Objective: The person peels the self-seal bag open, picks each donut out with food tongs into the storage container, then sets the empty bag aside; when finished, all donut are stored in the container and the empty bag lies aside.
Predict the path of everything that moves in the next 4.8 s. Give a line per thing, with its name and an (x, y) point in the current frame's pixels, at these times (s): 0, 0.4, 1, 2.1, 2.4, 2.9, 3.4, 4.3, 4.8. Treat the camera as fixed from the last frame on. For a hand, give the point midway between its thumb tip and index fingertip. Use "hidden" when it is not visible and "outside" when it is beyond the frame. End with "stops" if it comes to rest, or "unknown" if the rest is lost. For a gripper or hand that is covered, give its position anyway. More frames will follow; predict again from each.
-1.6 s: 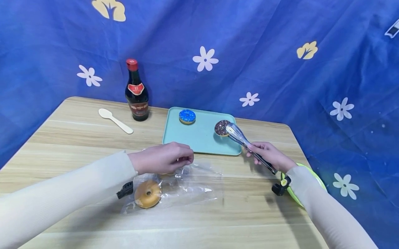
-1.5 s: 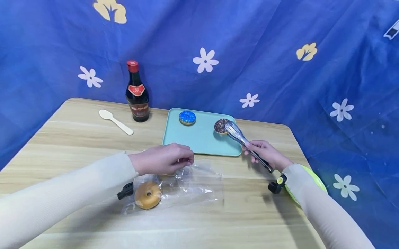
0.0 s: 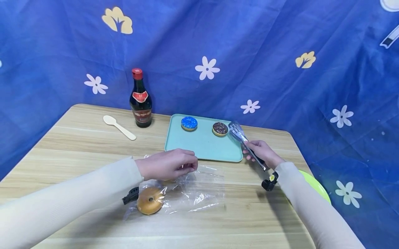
metal food tongs: (246, 145) (253, 150) (256, 179) (208, 181) (199, 180) (197, 180) (205, 182) (259, 177) (251, 156)
chocolate sprinkled donut: hidden hidden (167, 178) (167, 178) (167, 178) (167, 178) (171, 182) (224, 173) (220, 144)
right hand: (234, 145) (243, 154) (247, 181) (202, 186) (195, 185) (195, 186) (203, 187) (252, 181) (243, 161)

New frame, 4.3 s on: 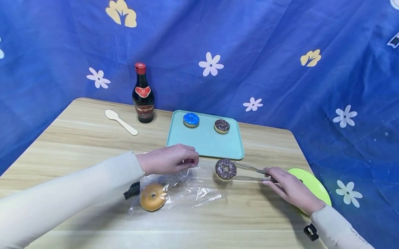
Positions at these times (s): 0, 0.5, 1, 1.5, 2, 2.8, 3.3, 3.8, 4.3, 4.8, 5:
metal food tongs: (260, 175) (253, 153) (224, 147) (217, 147) (234, 147) (248, 177) (219, 184) (209, 182) (198, 187) (188, 187) (187, 187)
chocolate sprinkled donut: (226, 169) (222, 140) (197, 139) (189, 139) stops
right hand: (253, 179) (244, 158) (218, 151) (210, 151) (225, 149) (239, 179) (213, 184) (204, 182) (195, 183) (184, 183) (185, 180)

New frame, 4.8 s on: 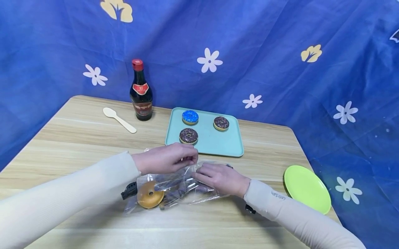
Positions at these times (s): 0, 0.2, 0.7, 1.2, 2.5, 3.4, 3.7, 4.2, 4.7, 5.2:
metal food tongs: (187, 185) (186, 185) (188, 181) (207, 178) (261, 171) (247, 160) (250, 161) (254, 161) (263, 154) (259, 156)
clear self-seal plastic bag: (177, 186) (177, 186) (175, 186) (173, 184) (171, 186) (167, 187) (166, 186) stops
light blue frosted donut: (151, 194) (151, 194) (153, 187) (171, 182) (223, 157) (217, 141) (218, 141) stops
left hand: (181, 165) (182, 166) (182, 166) (180, 163) (174, 164) (174, 166) stops
right hand: (183, 181) (184, 178) (187, 181) (203, 184) (252, 177) (233, 162) (236, 162) (242, 162) (252, 155) (249, 158)

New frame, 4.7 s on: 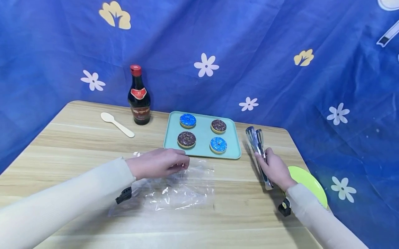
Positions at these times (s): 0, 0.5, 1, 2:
left hand: (173, 170) (171, 172) (172, 173) (172, 189)

